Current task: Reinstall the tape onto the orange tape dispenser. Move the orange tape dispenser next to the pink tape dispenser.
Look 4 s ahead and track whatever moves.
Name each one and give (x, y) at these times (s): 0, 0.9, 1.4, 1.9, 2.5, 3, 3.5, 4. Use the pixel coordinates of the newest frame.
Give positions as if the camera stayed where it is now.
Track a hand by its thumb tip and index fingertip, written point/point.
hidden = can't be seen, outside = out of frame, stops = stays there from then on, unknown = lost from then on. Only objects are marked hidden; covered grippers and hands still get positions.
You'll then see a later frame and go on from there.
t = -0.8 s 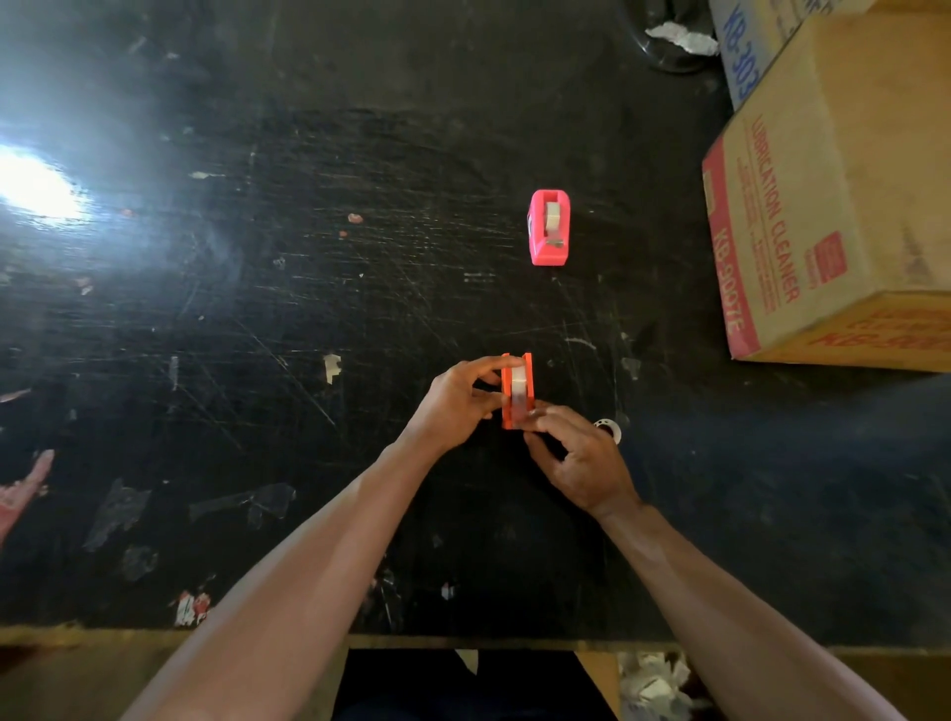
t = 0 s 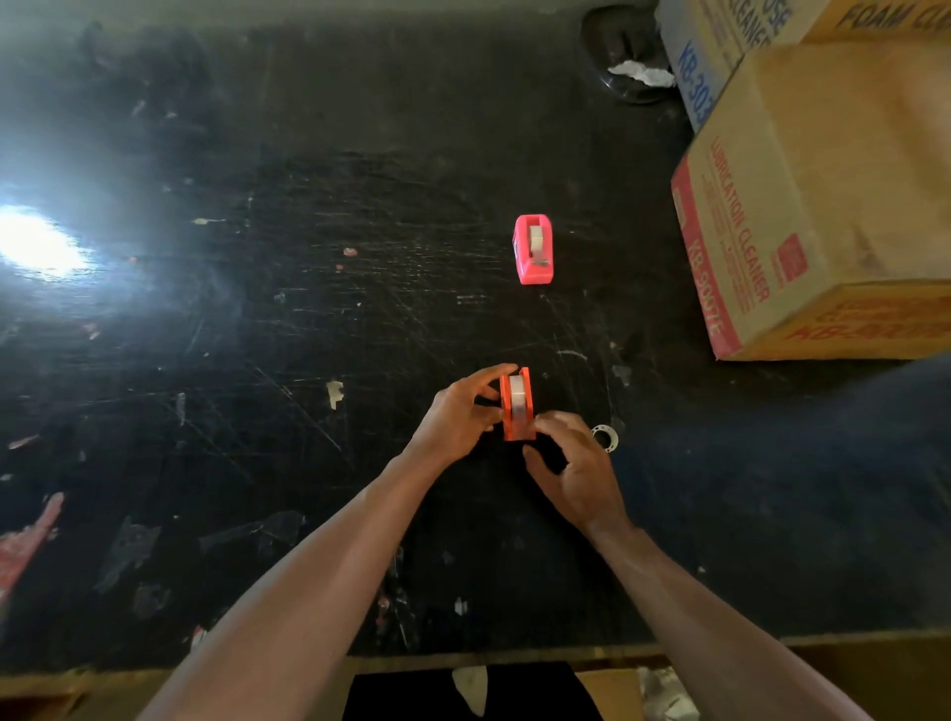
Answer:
orange tape dispenser: (517, 404) (511, 348) (475, 246) stops
small yellowish tape roll: hidden (452, 432) (452, 432) (452, 432) (452, 432) (453, 431) (478, 353) (478, 319)
small white tape roll: (603, 439) (603, 439) (603, 439) (603, 439) (603, 439) (603, 439) (556, 353) (527, 317)
left hand: (500, 409)/(510, 361) (437, 329)/(410, 294) (437, 330)/(411, 292) (438, 330)/(411, 292) (431, 442)/(401, 396) (460, 454)/(429, 399) (485, 366)/(465, 332) (484, 330)/(466, 304)
right hand: (529, 452)/(527, 424) (489, 372)/(524, 356) (457, 266)/(483, 256) (451, 278)/(503, 253) (491, 456)/(551, 413) (587, 452)/(625, 427) (546, 363)/(561, 348) (517, 329)/(536, 302)

